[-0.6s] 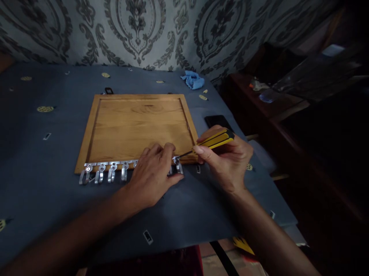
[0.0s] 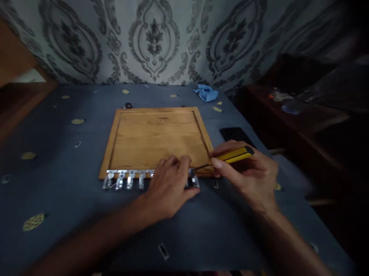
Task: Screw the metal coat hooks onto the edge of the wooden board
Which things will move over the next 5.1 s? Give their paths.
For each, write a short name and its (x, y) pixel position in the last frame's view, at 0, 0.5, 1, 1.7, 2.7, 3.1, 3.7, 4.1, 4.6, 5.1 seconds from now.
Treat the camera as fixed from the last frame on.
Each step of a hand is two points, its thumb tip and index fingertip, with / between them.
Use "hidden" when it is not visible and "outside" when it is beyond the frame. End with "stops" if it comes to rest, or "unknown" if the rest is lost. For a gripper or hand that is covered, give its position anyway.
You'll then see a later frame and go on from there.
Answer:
yellow and black screwdriver: (226, 158) (235, 151) (237, 152) (230, 159) (230, 153) (226, 154) (225, 159) (238, 153) (228, 156) (225, 158)
right hand: (204, 154)/(211, 153) (221, 148)/(221, 152) (220, 148)/(221, 152) (209, 162)/(217, 159) (212, 155)/(224, 157) (205, 160)/(219, 156) (206, 165)/(221, 163) (222, 153)/(232, 155) (211, 157)/(223, 162) (203, 162)/(213, 160)

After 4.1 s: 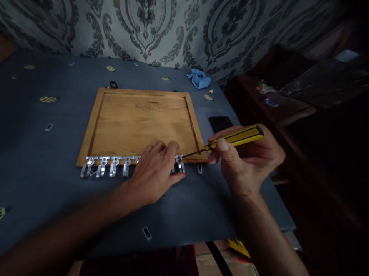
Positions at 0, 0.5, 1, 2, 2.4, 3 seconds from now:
yellow and black screwdriver: (229, 140) (220, 144) (216, 146) (215, 141) (214, 143) (226, 139)
right hand: (214, 140)/(223, 143) (202, 144)/(214, 150) (194, 150)/(204, 148) (195, 143)/(203, 143) (190, 145)/(203, 145) (202, 139)/(214, 145)

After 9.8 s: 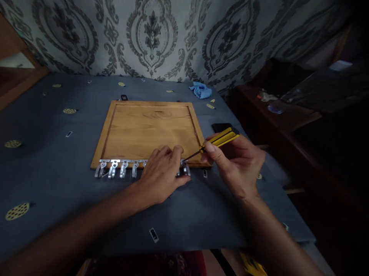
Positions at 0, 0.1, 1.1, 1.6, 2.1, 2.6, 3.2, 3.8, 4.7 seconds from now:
yellow and black screwdriver: (216, 142) (214, 142) hidden hidden (208, 144) (212, 148) (220, 146) (214, 144) (213, 147)

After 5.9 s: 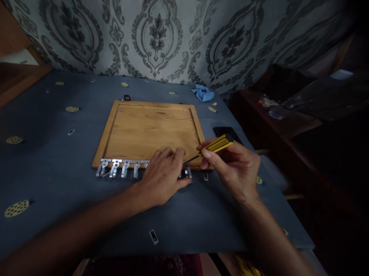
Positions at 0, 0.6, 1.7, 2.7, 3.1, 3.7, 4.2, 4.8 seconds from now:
yellow and black screwdriver: (212, 149) (220, 147) (214, 149) (226, 145) (217, 149) (214, 151) (218, 153) (218, 153)
right hand: (198, 151)/(201, 150) (208, 144)/(210, 144) (200, 151)/(202, 151) (212, 144)/(214, 145) (205, 148)/(207, 148) (197, 154)/(204, 152) (196, 152)/(213, 158) (197, 156)/(202, 156)

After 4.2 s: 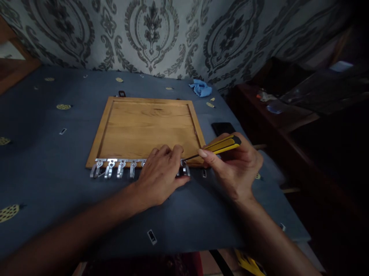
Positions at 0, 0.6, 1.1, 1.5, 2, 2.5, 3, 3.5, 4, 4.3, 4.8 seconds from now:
yellow and black screwdriver: (216, 149) (216, 148) (214, 147) (213, 146) (214, 148) (221, 144) (216, 145) (214, 148) (212, 145) (213, 146) (222, 143)
right hand: (193, 148)/(211, 154) (194, 152)/(199, 152) (190, 151)/(198, 153) (190, 149)/(197, 151) (192, 147)/(199, 152) (201, 140)/(205, 150) (193, 144)/(200, 152) (197, 149)/(197, 158) (202, 147)/(200, 143) (195, 149)/(201, 148) (212, 139)/(213, 142)

